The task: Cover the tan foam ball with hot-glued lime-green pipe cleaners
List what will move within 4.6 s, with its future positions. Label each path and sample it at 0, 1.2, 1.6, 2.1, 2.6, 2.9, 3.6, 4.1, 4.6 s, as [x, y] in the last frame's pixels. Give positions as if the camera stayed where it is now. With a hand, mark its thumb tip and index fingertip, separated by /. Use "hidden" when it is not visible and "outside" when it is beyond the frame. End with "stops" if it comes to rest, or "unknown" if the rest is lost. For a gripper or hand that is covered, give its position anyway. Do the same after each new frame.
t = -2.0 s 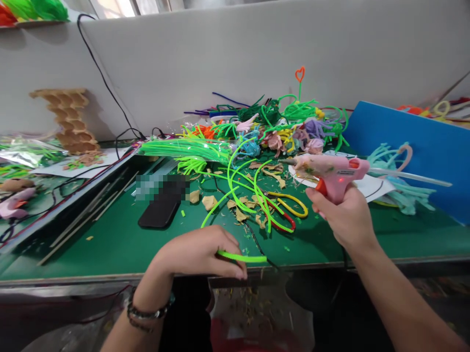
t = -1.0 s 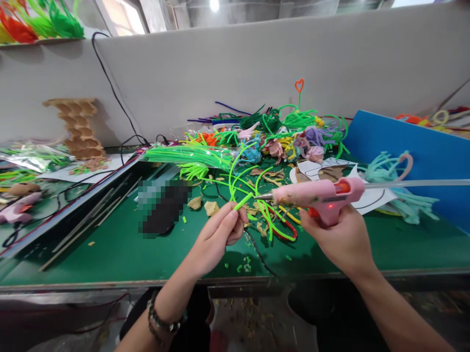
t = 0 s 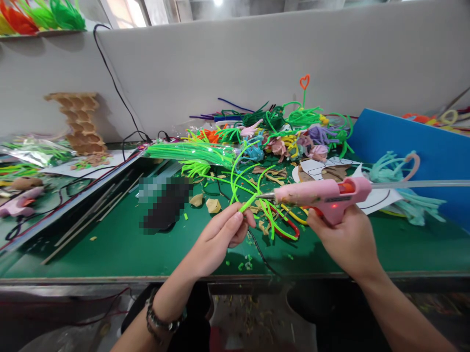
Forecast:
lime-green pipe cleaner: [248, 204] [245, 200] [246, 210] [236, 207] [271, 190] [275, 198] [253, 219] stops
tan foam ball: [214, 206] [214, 206] [214, 206] [214, 206] [215, 204] [226, 202] [233, 203] [238, 209] [237, 208]
left hand: [246, 211]/[250, 230] [243, 210]/[256, 220] [235, 223]/[260, 238] [219, 201]/[236, 205] [219, 207]/[220, 202] [233, 209]/[228, 193] [239, 213]/[242, 188] [238, 219]/[252, 200] [235, 218]/[252, 198]
right hand: [309, 210]/[321, 220] [324, 218]/[334, 217] [236, 258]/[232, 227] [240, 215]/[234, 234] [281, 199]/[270, 203] [286, 208]/[272, 208] [265, 219]/[255, 229] [265, 217]/[260, 231] [257, 220]/[249, 222]

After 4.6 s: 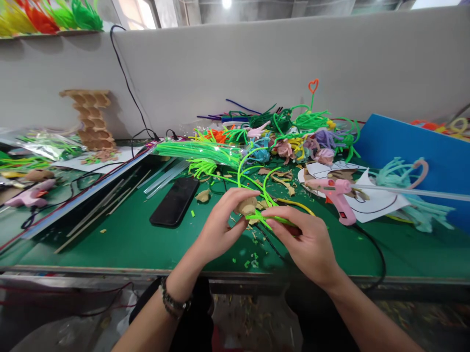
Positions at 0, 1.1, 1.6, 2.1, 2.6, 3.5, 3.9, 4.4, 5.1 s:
lime-green pipe cleaner: [266, 218] [268, 215] [268, 215] [269, 216] [268, 218] [277, 226] [281, 224] [281, 224] [285, 241]
tan foam ball: [248, 206] [251, 210] [251, 210] [253, 214] [253, 215] [256, 219] [256, 220] [259, 226] [271, 248]
left hand: [244, 216]/[262, 198] [245, 219]/[264, 194] [256, 226]/[260, 202] [255, 229]/[263, 207] [253, 228]/[263, 210] [255, 235]/[261, 191] [254, 237]/[262, 190] [255, 244]/[267, 195] [263, 268]/[286, 210]
right hand: [267, 218]/[259, 220] [274, 212]/[275, 223] [272, 211]/[272, 222] [272, 213]/[273, 223] [272, 214]/[272, 224] [268, 225]/[270, 231] [267, 224]/[271, 234] [265, 231]/[271, 231] [276, 256]/[276, 235]

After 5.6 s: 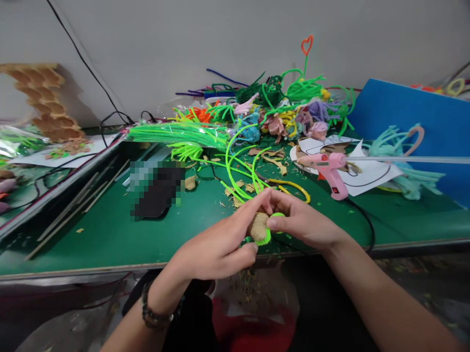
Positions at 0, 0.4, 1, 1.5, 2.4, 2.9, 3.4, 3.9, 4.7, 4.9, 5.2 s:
pink hot glue gun: [328, 165] [328, 165] [328, 165] [328, 165] [329, 147] [324, 144] [345, 166] [309, 185] stops
lime-green pipe cleaner: [276, 216] [274, 215] [265, 201] [265, 208] [256, 214] [216, 220] [224, 202] [268, 200] [253, 201] [251, 208] [239, 211]
tan foam ball: [258, 227] [259, 226] [239, 203] [232, 204] [225, 204] [174, 182] [181, 158] [236, 185] [224, 195] [225, 197] [226, 200]
left hand: [250, 247]/[275, 188] [250, 244]/[270, 191] [234, 218]/[244, 179] [226, 218]/[243, 195] [217, 218]/[234, 199] [168, 190]/[191, 182] [183, 166]/[198, 158] [245, 193]/[248, 179] [234, 203]/[235, 189] [235, 207]/[235, 192] [232, 210]/[235, 192]
right hand: [264, 224]/[272, 216] [260, 222]/[269, 216] [275, 199]/[276, 195] [333, 179]/[352, 177] [308, 166]/[319, 173] [309, 162]/[318, 167] [333, 181]/[338, 179] [260, 205]/[274, 182] [240, 210]/[240, 188] [242, 209]/[239, 195] [241, 207]/[239, 209]

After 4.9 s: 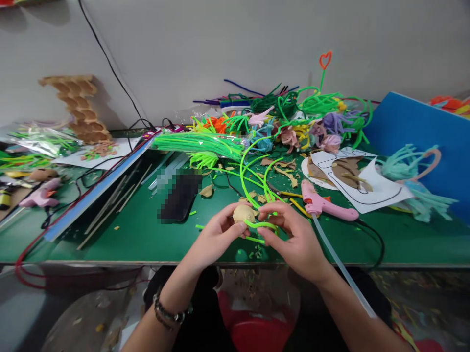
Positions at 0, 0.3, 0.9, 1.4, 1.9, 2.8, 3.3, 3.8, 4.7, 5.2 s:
pink hot glue gun: [317, 202] [317, 202] [317, 202] [317, 202] [317, 202] [314, 200] [333, 186] [387, 266] [379, 279] [399, 330]
lime-green pipe cleaner: [267, 226] [255, 227] [260, 237] [260, 240] [274, 235] outside [316, 316] [309, 338] outside outside
tan foam ball: [244, 214] [244, 215] [246, 221] [248, 225] [242, 225] [214, 269] [226, 276] [239, 294] [259, 313] [257, 326]
left hand: [253, 225]/[252, 208] [249, 226]/[251, 208] [251, 235]/[257, 209] [250, 237]/[257, 213] [241, 236]/[251, 218] [218, 275]/[235, 255] [231, 297]/[241, 259] [241, 321]/[251, 279] [260, 343]/[273, 293] outside/[273, 301]
right hand: [258, 226]/[257, 215] [258, 225]/[257, 227] [256, 229]/[258, 233] [257, 233]/[261, 239] [260, 234]/[258, 229] [321, 213]/[317, 203] [337, 195]/[334, 195] [343, 277]/[350, 266] [345, 295]/[348, 291] [368, 343]/[383, 350]

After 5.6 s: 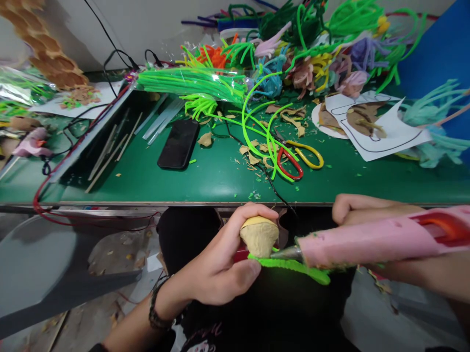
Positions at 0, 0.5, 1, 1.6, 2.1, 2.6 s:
pink hot glue gun: [386, 239] [390, 245] [396, 252] [404, 254] [410, 244] [409, 223]
lime-green pipe cleaner: [312, 272] [317, 279] [322, 288] [328, 295] [338, 293] [344, 287]
tan foam ball: [259, 237] [261, 239] [263, 245] [266, 251] [268, 251] [267, 238]
left hand: [266, 261]/[280, 218] [266, 266]/[281, 221] [268, 273]/[284, 227] [277, 286]/[290, 235] [275, 284]/[292, 232] [267, 270]/[275, 205]
right hand: [353, 250]/[363, 254] [356, 258]/[364, 257] [352, 259]/[367, 261] [361, 261]/[374, 266] [351, 255]/[375, 260] [339, 239]/[355, 235]

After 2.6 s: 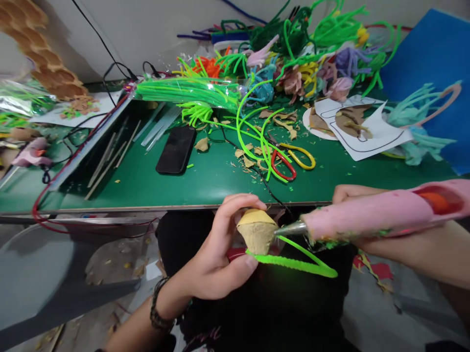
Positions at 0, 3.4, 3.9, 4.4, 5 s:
pink hot glue gun: [386, 214] [396, 219] [407, 207] [359, 156] [335, 130]
lime-green pipe cleaner: [323, 271] [334, 259] [369, 303] [320, 242] [339, 295]
tan foam ball: [257, 232] [259, 223] [265, 232] [251, 204] [247, 240]
left hand: [258, 262]/[263, 201] [263, 246]/[264, 208] [265, 259]/[271, 214] [247, 220]/[247, 192] [245, 265]/[235, 218]
right hand: [330, 234]/[343, 229] [351, 229]/[369, 238] [351, 213]/[382, 224] unknown

